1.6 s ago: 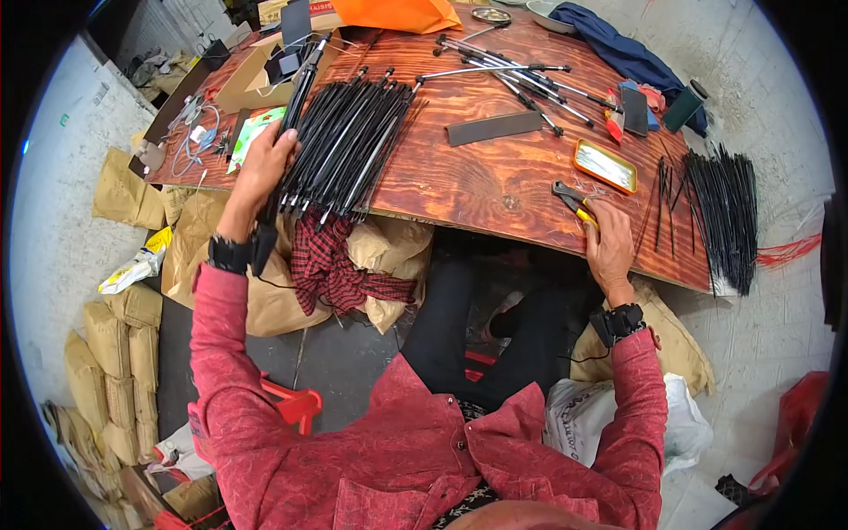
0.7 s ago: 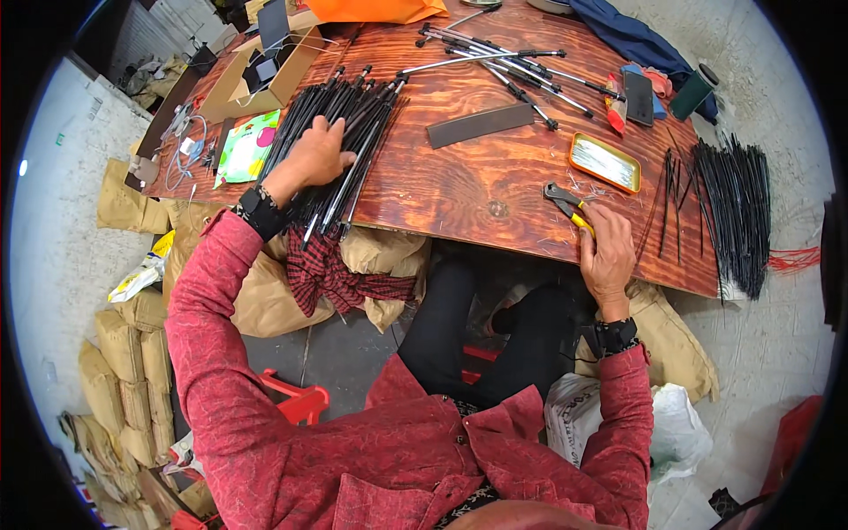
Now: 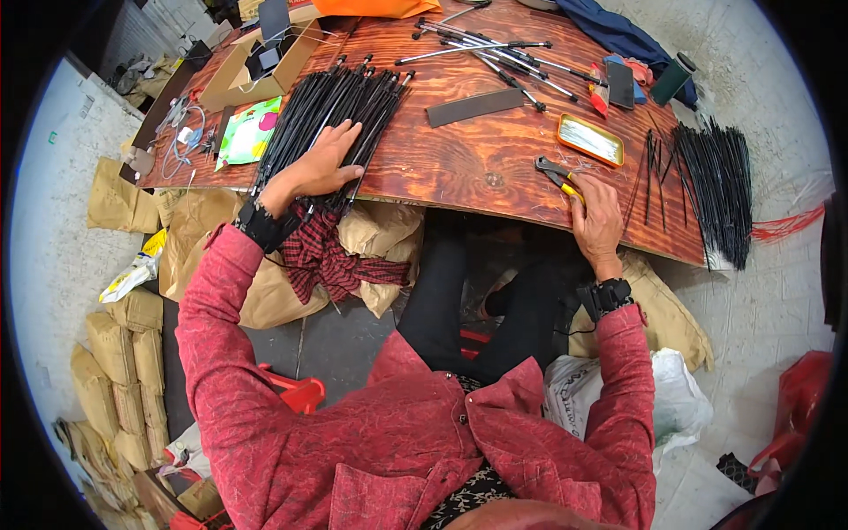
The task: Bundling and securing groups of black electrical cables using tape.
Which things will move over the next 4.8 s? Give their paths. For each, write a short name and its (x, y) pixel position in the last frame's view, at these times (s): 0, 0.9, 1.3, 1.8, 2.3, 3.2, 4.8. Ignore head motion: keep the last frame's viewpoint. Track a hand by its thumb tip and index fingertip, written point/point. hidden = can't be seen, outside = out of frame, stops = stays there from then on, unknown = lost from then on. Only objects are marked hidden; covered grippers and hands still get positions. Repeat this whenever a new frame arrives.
folded black umbrella frame with silver shaft: (351, 143) (327, 161) stops
bunch of folded black umbrella frames: (372, 135) (368, 133) (360, 134) (368, 145) (376, 151) (360, 185) (319, 169)
left hand: (358, 173)/(355, 126) (372, 201)/(364, 156) (373, 193)/(372, 154) (398, 190)/(403, 157) (435, 222)/(443, 215) (354, 231)/(350, 206) (315, 213)/(292, 197)
right hand: (579, 195)/(580, 177) (583, 199)/(581, 179) (588, 195)/(588, 175) (589, 192)/(589, 172) (588, 192)/(586, 171) (373, 167)/(358, 157) (363, 206)/(354, 186)

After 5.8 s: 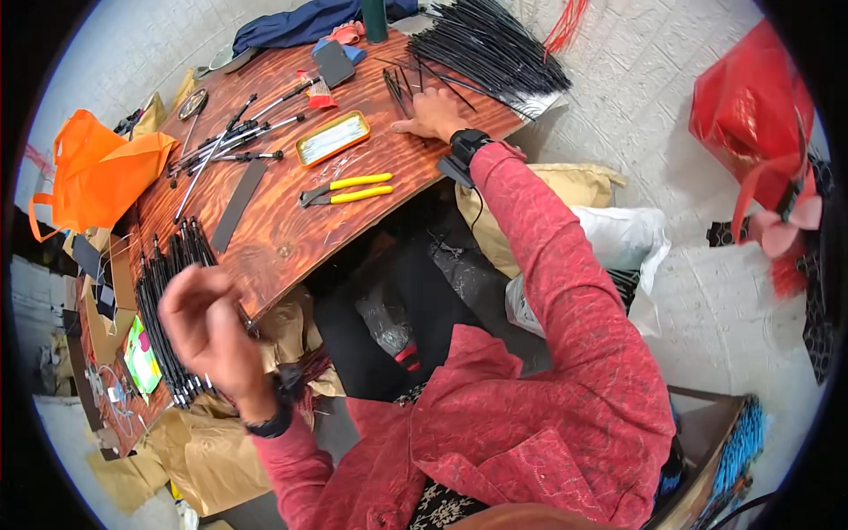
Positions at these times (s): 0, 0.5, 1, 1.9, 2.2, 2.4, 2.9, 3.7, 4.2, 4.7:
bundle of thin black umbrella ribs: (408, 95) (440, 79) (439, 80) (441, 80) (441, 80) (441, 80) (437, 82) (447, 71) stops
left hand: (220, 298)/(195, 265) (140, 433)/(68, 290) (178, 446)/(99, 311) (227, 431)/(161, 328) (228, 433)/(166, 342) (224, 406)/(177, 320) (197, 335)/(161, 253) (249, 216)/(257, 97) (216, 289)/(211, 199) (238, 359)/(218, 299)
right hand: (407, 105)/(423, 91) (452, 88)/(462, 76) (451, 88)/(460, 75) (453, 86)/(458, 72) (456, 85)/(461, 72) (452, 84)/(457, 71) (457, 88)/(461, 76) (452, 81)/(456, 70) stops

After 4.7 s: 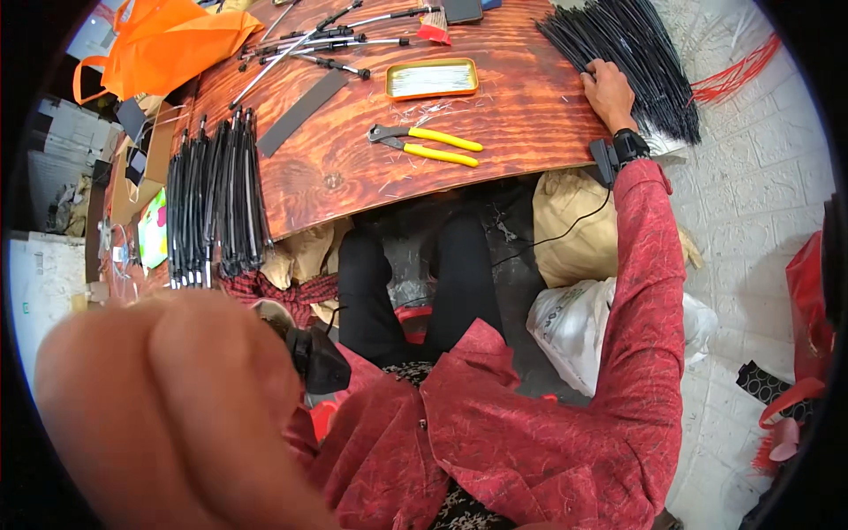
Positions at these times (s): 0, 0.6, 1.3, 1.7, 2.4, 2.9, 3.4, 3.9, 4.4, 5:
bundle of thin black umbrella ribs: (579, 60) (572, 64) (561, 62) (555, 76) (496, 110) (488, 111) (469, 121) (408, 146) (400, 130) (334, 141)
left hand: (204, 412)/(173, 370) (363, 309)/(377, 293) (430, 193)/(443, 178) (485, 87)/(477, 80) (482, 66)/(483, 68) (485, 54)/(483, 65) (474, 64)/(469, 74) (417, 89)/(427, 92) (419, 75)/(430, 84) (303, 73)/(326, 75)
right hand: (583, 71)/(591, 65) (577, 72)/(582, 68) (564, 67)/(568, 57) (552, 73)/(545, 65) (556, 69)/(554, 58) (602, 65)/(596, 53) (580, 79)/(560, 64) (585, 74)/(571, 67) (542, 60)/(533, 54) (364, 122)/(374, 114)

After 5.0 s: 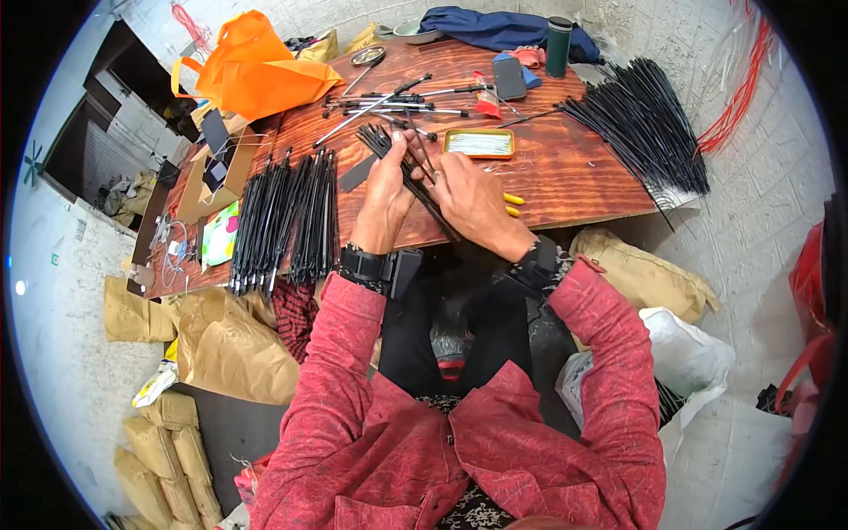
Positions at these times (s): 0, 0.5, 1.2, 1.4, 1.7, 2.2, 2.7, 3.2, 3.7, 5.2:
bundle of thin black umbrella ribs: (413, 183) (379, 158) (399, 224) (419, 246) (429, 257) (419, 235) (412, 244) (409, 248) (409, 245) (414, 260)
left hand: (396, 127)/(412, 132) (372, 130)/(395, 130) (374, 182)/(383, 188) (376, 211)/(356, 193) (377, 227)/(364, 205) (427, 271)/(434, 275) (408, 240)/(422, 233) (397, 233)/(408, 220) (397, 230)/(403, 219) (396, 234)/(396, 235)
right hand: (438, 171)/(445, 166) (392, 165)/(395, 169) (434, 295)/(432, 312) (454, 309)/(449, 325) (467, 318)/(462, 332) (457, 314)/(449, 330) (446, 335)/(438, 344) (459, 312)/(451, 309) (466, 316)/(458, 307) (471, 297)/(465, 301)

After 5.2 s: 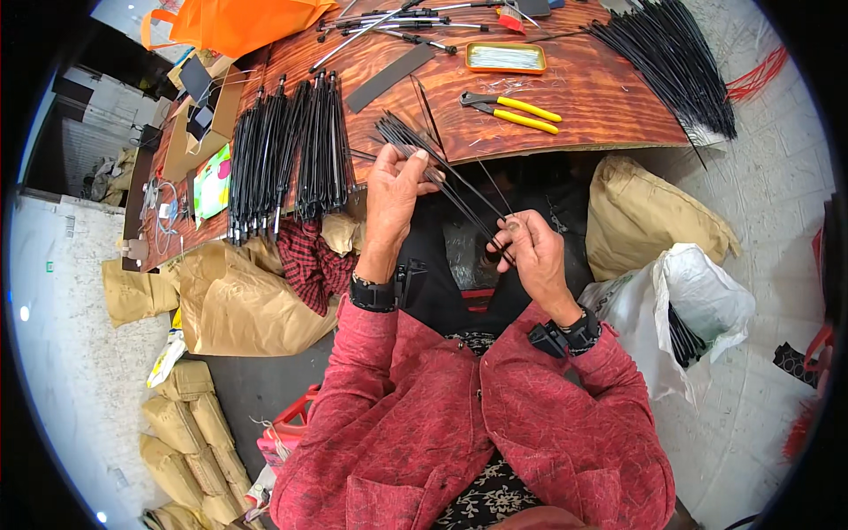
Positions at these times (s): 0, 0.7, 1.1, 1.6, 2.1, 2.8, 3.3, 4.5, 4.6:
bundle of thin black umbrella ribs: (445, 180) (444, 176) (441, 170) (458, 162) (459, 159) (458, 167) (451, 178) (443, 185) (443, 185)
left hand: (422, 152)/(422, 153) (415, 149)/(417, 144) (427, 150)/(426, 132) (460, 167)/(464, 144) (457, 164)/(462, 140) (460, 160)/(466, 147) (448, 170)/(448, 156) (425, 156)/(425, 145) (426, 157)/(426, 146)
right hand: (512, 221)/(503, 226) (549, 226)/(534, 223) (521, 255)/(509, 257) (492, 218)/(476, 226) (496, 212)/(483, 221) (495, 212)/(484, 220) (494, 226)/(502, 229) (681, 127)/(679, 128) (679, 127)/(677, 128)

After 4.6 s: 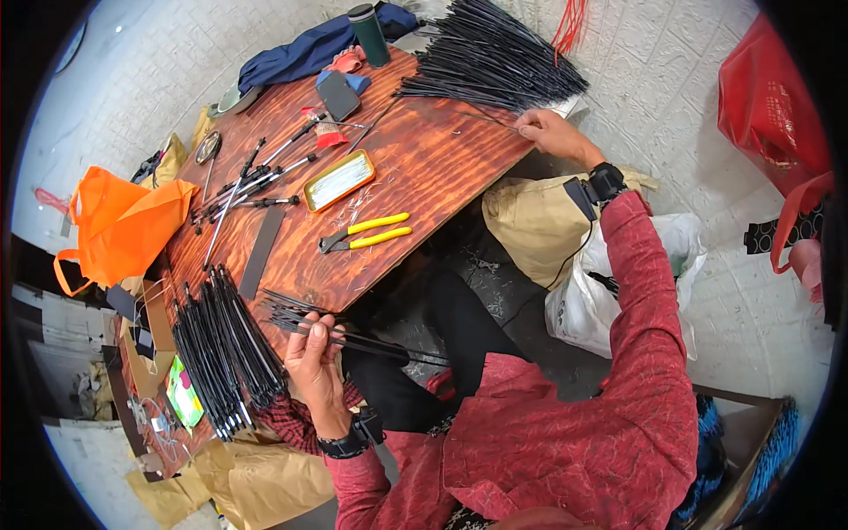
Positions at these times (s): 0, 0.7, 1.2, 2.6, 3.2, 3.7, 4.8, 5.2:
bundle of thin black umbrella ribs: (342, 339) (331, 327) (346, 347) (335, 324) (289, 339) (340, 313) (344, 305) (335, 301)
single thin black umbrella rib: (490, 118) (390, 280) (360, 297) hidden hidden hidden hidden hidden
left hand: (314, 327)/(311, 314) (333, 323)/(333, 307) (334, 338)/(332, 318) (273, 432)/(253, 390) (343, 296)/(339, 275) (337, 290)/(346, 272) (335, 298)/(332, 267) (298, 291)/(284, 256)
right hand: (526, 124)/(526, 125) (455, 251)/(452, 251) (418, 293)/(414, 297) (363, 332)/(372, 353) (324, 349)/(336, 372) (386, 350)/(381, 344) (312, 308)/(315, 288) (313, 287)/(311, 278)

